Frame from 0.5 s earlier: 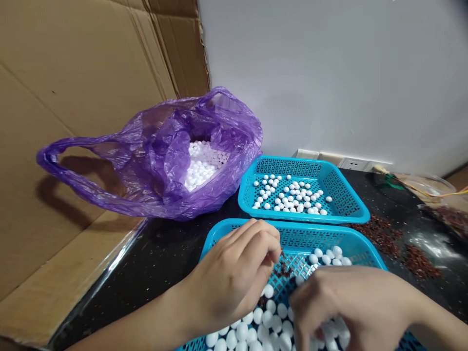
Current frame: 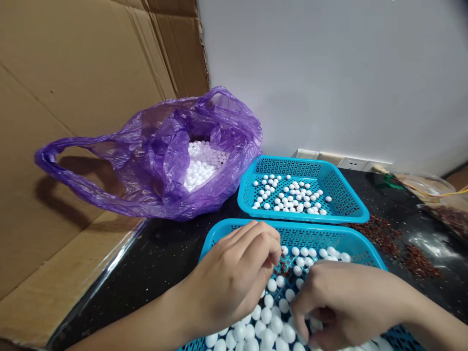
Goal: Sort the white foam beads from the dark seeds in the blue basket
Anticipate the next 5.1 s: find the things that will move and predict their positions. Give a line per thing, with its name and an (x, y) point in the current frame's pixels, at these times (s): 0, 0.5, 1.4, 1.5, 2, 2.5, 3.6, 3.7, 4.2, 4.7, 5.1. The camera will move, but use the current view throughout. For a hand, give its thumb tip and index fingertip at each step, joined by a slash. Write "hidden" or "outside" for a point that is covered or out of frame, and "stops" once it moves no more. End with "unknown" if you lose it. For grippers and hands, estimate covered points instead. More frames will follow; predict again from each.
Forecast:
white foam bead: hidden hidden hidden hidden (284, 286) (290, 267) (290, 269) (289, 270) (289, 269) (292, 255) (287, 260)
left hand: (263, 254)/(272, 271) (264, 254)/(272, 271) (267, 259)/(272, 273) (269, 262)/(274, 274) (273, 258)/(267, 272) (273, 268)/(261, 288) (273, 276)/(266, 296) (274, 277)/(268, 299) (272, 272)/(268, 298) (278, 262)/(285, 246) (280, 261)/(285, 255)
right hand: (324, 343)/(311, 347) outside (303, 331)/(291, 323) (301, 329)/(296, 328) (296, 305)/(293, 309) (299, 287)/(308, 278) (299, 288)/(321, 288) (299, 287)/(322, 289) (299, 285)/(323, 288) (303, 274)/(323, 262) (297, 277)/(316, 267)

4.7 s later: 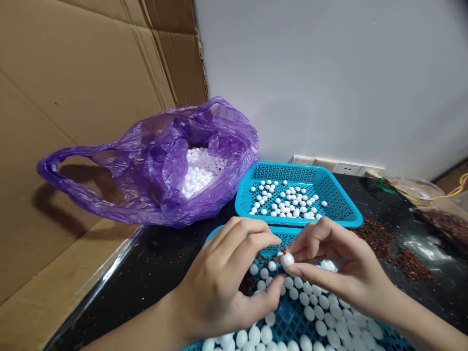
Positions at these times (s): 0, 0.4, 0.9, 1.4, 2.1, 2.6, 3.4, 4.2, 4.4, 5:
white foam bead: (287, 260) (282, 265) (284, 267) (283, 266) (282, 271) (281, 270) hidden hidden hidden hidden
left hand: (274, 267)/(280, 251) (276, 266)/(281, 260) (275, 270)/(287, 267) (275, 269)/(287, 265) (276, 273)/(281, 274) (274, 269)/(278, 262) (241, 229)/(253, 234) unknown
right hand: (298, 278)/(316, 266) (292, 282)/(310, 271) (289, 288)/(308, 267) (291, 289)/(311, 264) (289, 292)/(306, 267) (288, 284)/(304, 269) (312, 199)/(317, 197) (245, 299)/(236, 298) (243, 302)/(233, 294) (239, 290)/(232, 282)

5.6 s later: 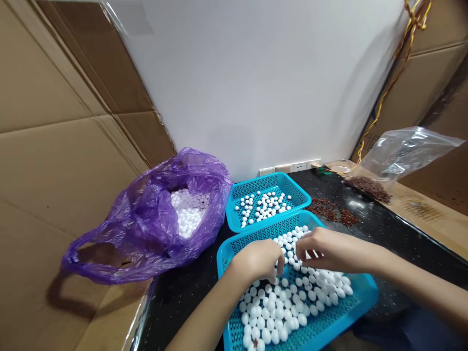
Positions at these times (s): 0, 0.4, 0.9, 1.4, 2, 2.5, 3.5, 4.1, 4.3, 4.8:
white foam bead: hidden hidden (311, 238) (331, 249) (337, 251) (339, 250) (337, 243) (334, 241) (332, 239) hidden
left hand: (273, 284)/(281, 278) (277, 286)/(283, 281) (309, 246)/(310, 238) (332, 260)/(329, 247) (333, 265)/(338, 251) (336, 261)/(339, 251) (331, 254)/(336, 247) (327, 251)/(333, 246) (322, 247)/(331, 242) (260, 206)/(263, 205)
right hand: (307, 261)/(305, 267) (320, 270)/(317, 274) (328, 255)/(329, 253) (342, 240)/(340, 238) (344, 247)/(345, 246) (350, 249)/(350, 250) (347, 246)/(344, 245) (357, 250)/(343, 245) (354, 251)/(341, 241) (317, 258)/(309, 252)

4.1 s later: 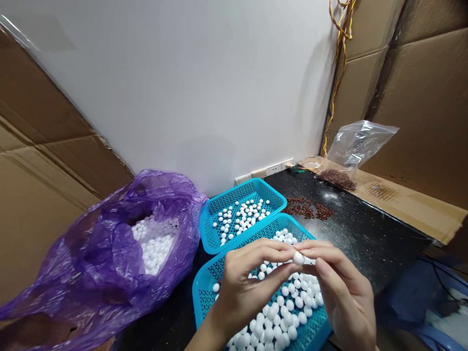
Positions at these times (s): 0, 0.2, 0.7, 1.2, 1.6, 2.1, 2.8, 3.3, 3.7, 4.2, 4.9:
white foam bead: hidden hidden hidden hidden hidden (277, 281) (278, 265) (278, 266) (278, 265) (278, 265) (291, 247)
left hand: (293, 270)/(295, 266) (289, 267)/(293, 262) (233, 226)/(237, 223) (248, 267)/(254, 273) (245, 264)/(248, 272) (241, 263)/(245, 270) (241, 266)/(246, 269) (242, 267)/(247, 268) (246, 264)/(252, 262) (249, 259)/(251, 265) (273, 254)/(277, 247)
right hand: (320, 263)/(305, 262) (318, 265)/(303, 259) (292, 273)/(285, 269) (295, 295)/(287, 297) (292, 294)/(284, 296) (284, 283)/(278, 284) (281, 267)/(279, 269) (281, 268)/(279, 269) (281, 267)/(278, 269) (280, 268)/(279, 270) (294, 252)/(290, 247)

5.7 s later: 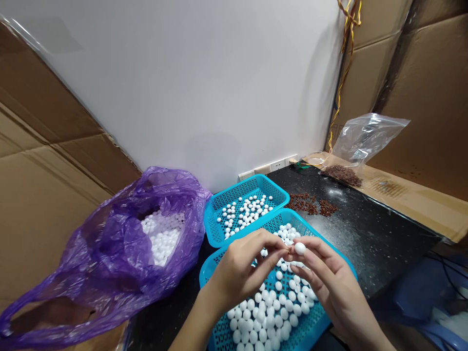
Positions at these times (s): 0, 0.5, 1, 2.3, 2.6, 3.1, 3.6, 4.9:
white foam bead: (300, 249) (302, 248) (301, 250) (301, 259) (300, 264) (300, 275) (305, 262) (307, 272)
small dark brown seed: (290, 250) (295, 252) (294, 252) (293, 259) (292, 262) hidden hidden hidden
left hand: (281, 254)/(285, 254) (286, 258)/(291, 261) (288, 257)/(291, 261) (296, 272)/(287, 262) (297, 276)/(285, 268) (301, 283)/(274, 271) (299, 273)/(298, 264) (302, 281)/(291, 279)
right hand: (302, 251)/(297, 244) (305, 249)/(296, 242) (304, 253)/(295, 243) (304, 259)/(295, 255) (304, 265)/(297, 255) (302, 278)/(297, 269) (307, 259)/(304, 264) (311, 273)/(308, 269)

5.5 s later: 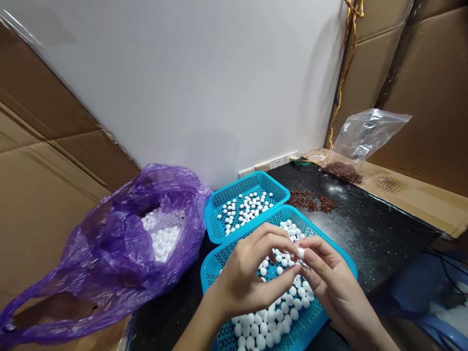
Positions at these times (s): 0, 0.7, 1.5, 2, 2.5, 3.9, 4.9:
left hand: (297, 271)/(299, 255) (235, 213)/(228, 194) (253, 247)/(256, 258) (251, 252)/(260, 259) (256, 253)/(268, 252) (286, 276)/(306, 242) (288, 279)/(308, 242)
right hand: (304, 251)/(301, 247) (317, 245)/(314, 261) (297, 257)/(299, 267) (296, 259)/(298, 267) (299, 263)/(297, 268) (307, 250)/(308, 239) (308, 250)/(309, 241)

